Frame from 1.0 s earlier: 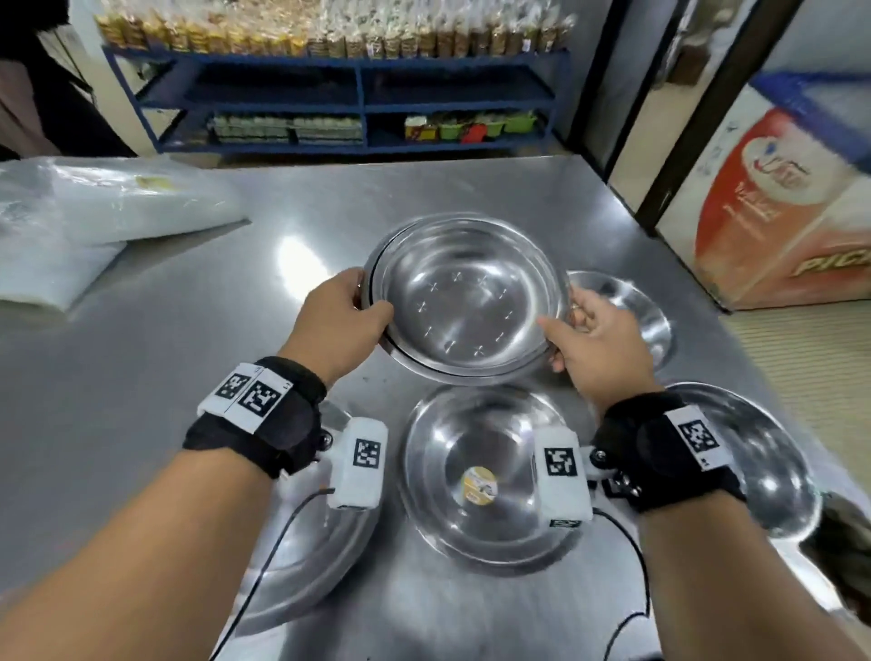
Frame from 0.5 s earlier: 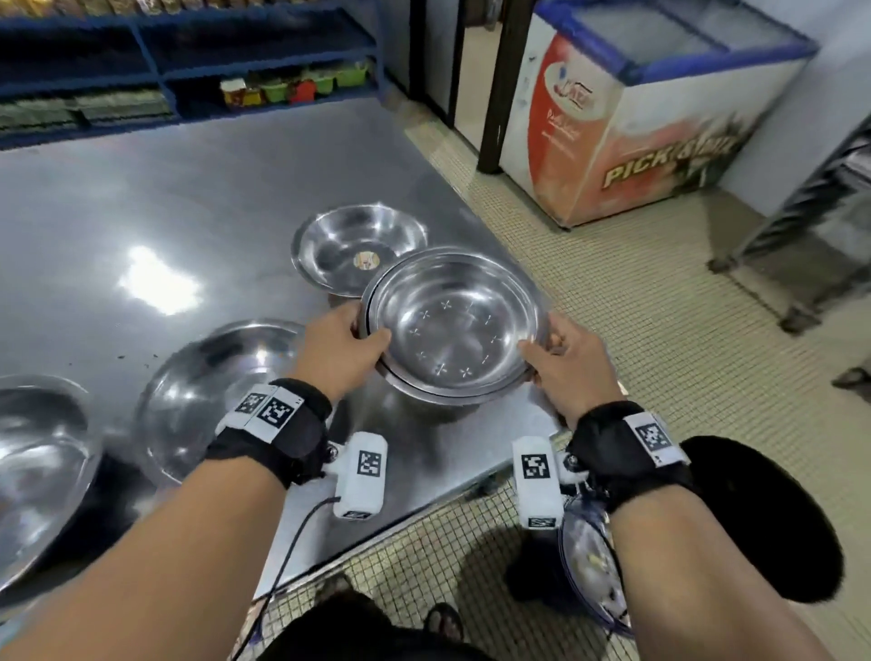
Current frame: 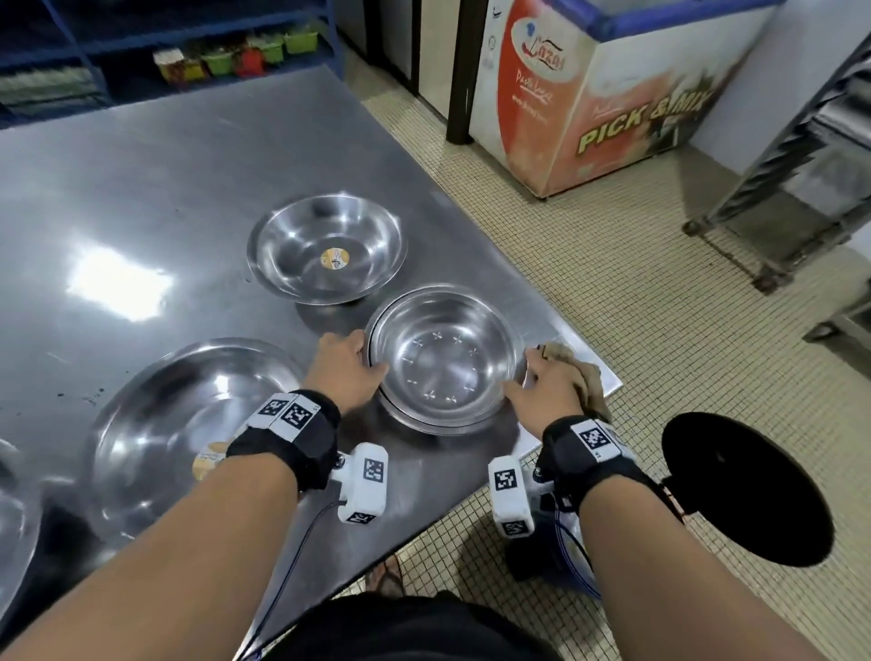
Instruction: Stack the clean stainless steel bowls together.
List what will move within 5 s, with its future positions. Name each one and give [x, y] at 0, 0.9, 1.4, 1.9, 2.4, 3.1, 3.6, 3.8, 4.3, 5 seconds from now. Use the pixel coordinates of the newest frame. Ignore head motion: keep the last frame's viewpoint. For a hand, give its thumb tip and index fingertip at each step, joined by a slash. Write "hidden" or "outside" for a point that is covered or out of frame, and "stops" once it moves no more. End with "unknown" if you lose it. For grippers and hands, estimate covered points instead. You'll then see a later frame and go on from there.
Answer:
small steel bowl stack with flower pattern: [444, 357] [345, 222] [331, 247] [317, 233] [183, 372] [226, 443] [3, 416] outside outside outside
plain steel bowl: [444, 364] [346, 224] hidden hidden hidden hidden hidden hidden hidden hidden
medium steel bowl with sticker: [327, 247] [327, 247] [327, 247] [321, 240] [192, 381] hidden hidden hidden hidden hidden
wide steel bowl with sticker: [201, 439] [201, 439] [201, 439] [201, 439] [201, 439] [239, 448] [40, 419] outside hidden hidden
large deep steel bowl: [14, 532] [14, 532] [14, 532] [14, 532] [14, 532] [14, 532] [14, 532] [14, 532] [14, 532] [62, 556]
left hand: [384, 362]/[373, 350] [280, 251]/[270, 229] [281, 269]/[248, 262] [257, 264]/[235, 258] [86, 430]/[71, 434] [145, 501]/[124, 502] outside outside outside outside
right hand: [505, 385]/[513, 384] [407, 234]/[401, 218] [381, 246]/[399, 210] [381, 229]/[380, 217] [273, 343]/[276, 339] [313, 410]/[323, 404] [128, 360]/[137, 358] outside outside/[18, 513] [45, 590]/[114, 535]

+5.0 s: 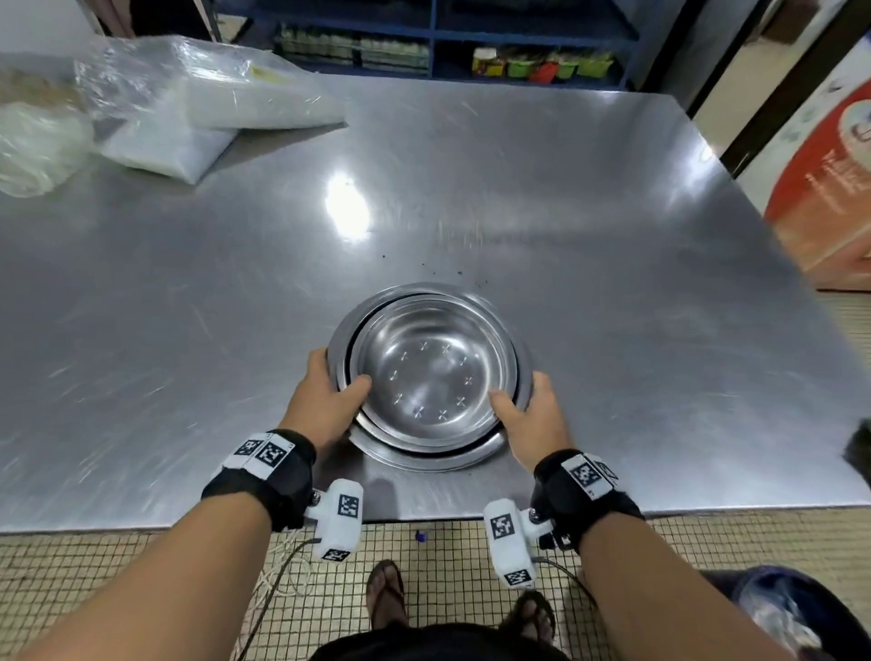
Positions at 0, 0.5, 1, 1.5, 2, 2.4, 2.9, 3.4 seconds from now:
small steel bowl stack with flower pattern: [431, 371] [607, 426] [812, 560] outside [606, 530] [563, 491] [564, 478] [570, 465]
large deep steel bowl: [431, 379] [581, 426] [754, 541] [712, 658] [593, 525] [555, 483] [556, 470] [560, 457]
left hand: [365, 377]/[342, 354] [541, 430]/[515, 410] [766, 582]/[693, 533] outside/[661, 655] [578, 534]/[556, 527] [545, 497]/[522, 482] [534, 488]/[523, 481] [539, 491]/[530, 474]
right hand: [492, 390]/[516, 380] [676, 451]/[689, 427] outside outside [644, 541]/[645, 535] [593, 498]/[597, 495] [594, 498]/[596, 496] [592, 499]/[594, 480]

